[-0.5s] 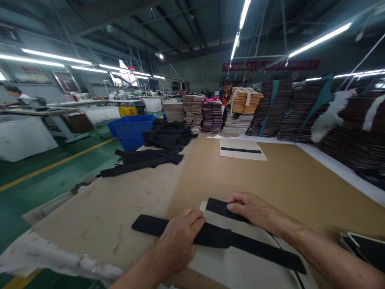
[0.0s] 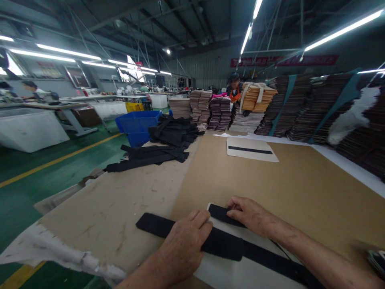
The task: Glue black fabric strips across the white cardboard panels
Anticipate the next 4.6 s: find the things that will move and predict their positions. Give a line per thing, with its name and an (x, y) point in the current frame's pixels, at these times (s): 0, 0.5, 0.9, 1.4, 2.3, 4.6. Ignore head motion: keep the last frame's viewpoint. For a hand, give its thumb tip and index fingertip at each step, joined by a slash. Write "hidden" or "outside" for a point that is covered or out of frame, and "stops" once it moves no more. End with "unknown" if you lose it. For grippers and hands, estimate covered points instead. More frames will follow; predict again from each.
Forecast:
bunch of black fabric strips: (188, 236) (188, 235) (183, 232) (177, 230) (184, 227) hidden
black fabric strip: (253, 225) (252, 225) (254, 226) (245, 227) outside outside
left hand: (196, 246)/(214, 231) (195, 246)/(213, 231) (192, 243)/(213, 229) (190, 239)/(210, 224) (196, 234)/(215, 213) unknown
right hand: (230, 214)/(228, 214) (234, 215)/(233, 212) (301, 241)/(296, 236) (305, 245)/(307, 242) (308, 247)/(293, 240) outside/(377, 192)

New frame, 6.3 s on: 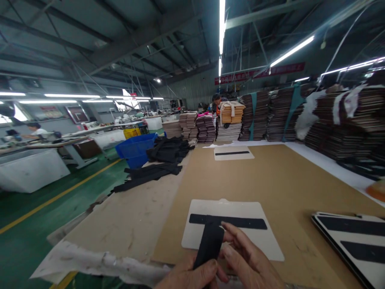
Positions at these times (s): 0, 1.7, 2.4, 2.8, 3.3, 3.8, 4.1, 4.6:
bunch of black fabric strips: (206, 257) (163, 275) (178, 226) (178, 227) (177, 225) (173, 224) stops
black fabric strip: hidden (295, 222) (225, 206) (223, 206) (224, 201) (226, 207) stops
left hand: (222, 263)/(223, 285) (184, 266)/(190, 264) (188, 229)/(197, 218) (188, 230)/(197, 218) (186, 229)/(196, 221) (184, 229)/(197, 218) stops
right hand: (226, 247)/(216, 227) (276, 189)/(273, 191) (202, 201)/(202, 204) (202, 203)/(201, 203) (220, 206)/(217, 201) (257, 208)/(261, 207) (257, 206)/(261, 204) (258, 206)/(259, 204)

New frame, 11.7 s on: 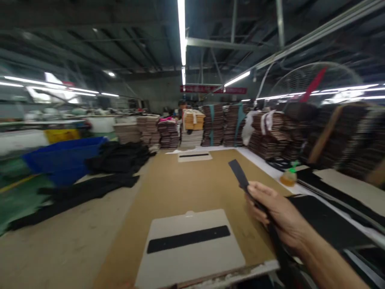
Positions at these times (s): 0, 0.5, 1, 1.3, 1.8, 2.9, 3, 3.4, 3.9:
bunch of black fabric strips: hidden (128, 270) (131, 271) (133, 273) (135, 272) (120, 273) (121, 274) (121, 275) (129, 256)
black fabric strip: (265, 215) (202, 206) (189, 222) stops
right hand: (244, 187)/(245, 195) (188, 202)/(195, 208) (173, 220)/(175, 223) (173, 221)/(175, 225) (172, 222)/(174, 226) (216, 213)/(221, 212) (217, 213)/(221, 212) (220, 214)/(222, 212) (211, 227)/(194, 220)

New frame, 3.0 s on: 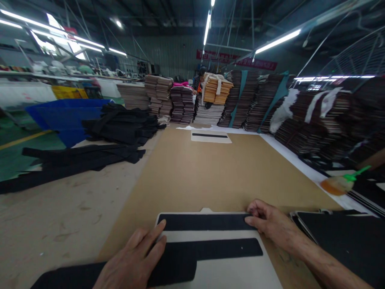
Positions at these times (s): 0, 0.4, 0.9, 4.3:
bunch of black fabric strips: (119, 273) (119, 273) (128, 258) (177, 148)
left hand: (136, 281)/(165, 241) (138, 278)/(165, 241) (160, 256)/(183, 221) (195, 149)/(192, 147)
right hand: (247, 219)/(252, 217) (248, 217)/(251, 216) (236, 235)/(213, 219) (223, 149)/(224, 149)

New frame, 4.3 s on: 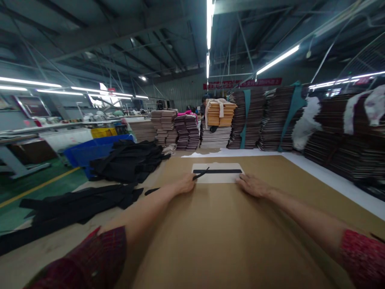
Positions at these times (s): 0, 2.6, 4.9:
bunch of black fabric strips: (179, 184) hidden outside
white cardboard panel with black stripe: (218, 173) outside outside

